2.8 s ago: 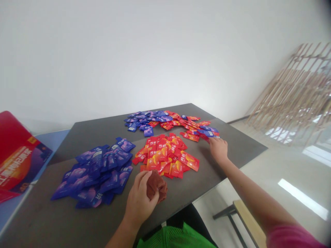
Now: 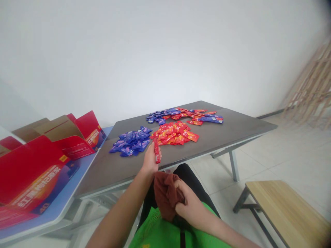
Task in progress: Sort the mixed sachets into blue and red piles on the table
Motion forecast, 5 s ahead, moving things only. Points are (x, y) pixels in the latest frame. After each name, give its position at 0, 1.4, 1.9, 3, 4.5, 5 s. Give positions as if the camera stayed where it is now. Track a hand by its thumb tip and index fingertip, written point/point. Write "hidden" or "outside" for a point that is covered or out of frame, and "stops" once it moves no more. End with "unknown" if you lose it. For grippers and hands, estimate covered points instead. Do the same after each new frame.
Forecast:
brown cloth: (167, 194) (173, 144) (160, 147) (160, 149) (157, 158) (152, 158)
red sachet: (195, 123) (195, 123) (192, 122) hidden (146, 135) (148, 138)
left hand: (156, 143)/(159, 148) (176, 145)/(171, 134) (160, 139)/(156, 133) (159, 142)/(160, 145) (146, 133)/(149, 133) unknown
right hand: (178, 204)/(172, 194) (174, 148)/(172, 139) (194, 127)/(195, 125) (169, 137)/(167, 140) (163, 160)/(158, 157) (152, 164)/(147, 162)

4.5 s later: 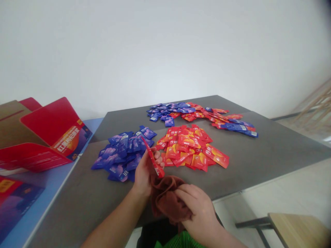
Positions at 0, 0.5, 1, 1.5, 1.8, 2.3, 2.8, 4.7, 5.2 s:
brown cloth: (169, 198) (161, 200) (194, 193) (213, 194) (217, 195) (203, 191) (179, 180) (201, 184) (210, 226)
red sachet: (153, 158) (156, 160) (158, 162) (182, 129) (187, 133) (199, 133) hidden hidden hidden
blue sachet: (241, 129) (241, 129) (241, 129) (241, 129) (241, 129) (241, 129) (233, 127) (244, 141) (244, 141)
right hand: (179, 206)/(172, 200) (161, 212)/(153, 209) (204, 193)/(198, 186) (224, 184)/(220, 173) (231, 189)/(226, 175) (232, 220)/(199, 175) (231, 131)/(232, 124) (213, 162)/(204, 159) (212, 163)/(205, 161)

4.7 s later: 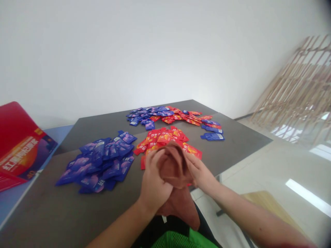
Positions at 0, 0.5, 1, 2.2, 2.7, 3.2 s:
brown cloth: (176, 179) (186, 216) (158, 187) (165, 183) (143, 210) (125, 226)
red sachet: hidden (178, 168) (190, 143) hidden hidden hidden
blue sachet: (212, 129) (212, 129) (212, 129) (167, 144) (123, 153) (117, 146)
left hand: (171, 173)/(167, 154) (175, 192)/(180, 168) (153, 167)/(148, 154) (160, 169)/(155, 154) (147, 202)/(140, 178) (130, 219)/(120, 201)
right hand: (184, 158)/(179, 157) (185, 159)/(180, 159) (189, 135)/(191, 137) (178, 149)/(175, 152) (144, 146)/(145, 155) (124, 146)/(127, 145)

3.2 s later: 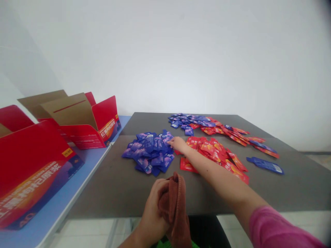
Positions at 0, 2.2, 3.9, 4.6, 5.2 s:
brown cloth: (176, 207) (163, 184) (189, 176) (196, 182) (196, 182)
blue sachet: (266, 165) (167, 142) hidden hidden hidden
red sachet: hidden hidden (254, 151) (246, 152) (239, 154)
blue sachet: (264, 147) (264, 147) (265, 156) (278, 160) (293, 165)
left hand: (177, 204)/(174, 185) (162, 172)/(156, 163) (191, 173)/(183, 162) (196, 173)/(192, 161) (197, 173)/(193, 161)
right hand: (167, 142)/(168, 142) (167, 137)/(169, 144) (252, 156)/(252, 151) unknown

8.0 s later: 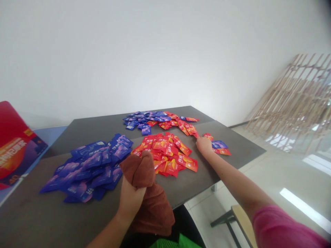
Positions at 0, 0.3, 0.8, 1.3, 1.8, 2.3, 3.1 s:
brown cloth: (147, 188) (148, 189) (178, 214) (176, 227) (173, 242) (145, 150) (142, 157)
red sachet: (197, 137) (196, 143) (195, 195) (212, 228) (266, 241) (182, 147) hidden
left hand: (147, 175)/(140, 161) (149, 176)/(143, 161) (168, 212)/(177, 194) unknown
right hand: (195, 142)/(197, 139) (200, 140)/(198, 143) (196, 177)/(190, 180) (220, 238)/(193, 205) (262, 209)/(234, 193) (180, 141)/(181, 139) (214, 149)/(213, 142)

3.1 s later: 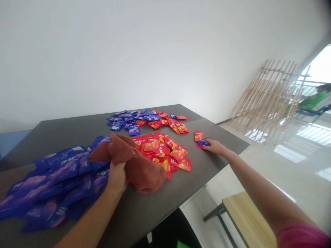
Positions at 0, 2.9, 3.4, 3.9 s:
brown cloth: (130, 162) (111, 176) (113, 176) (155, 173)
left hand: (129, 154)/(127, 149) (119, 175)/(118, 171) (117, 173)/(114, 165) (157, 177)/(151, 167)
right hand: (205, 146)/(204, 140) (209, 151)/(205, 145) (207, 151)/(205, 149) (169, 160)/(165, 155)

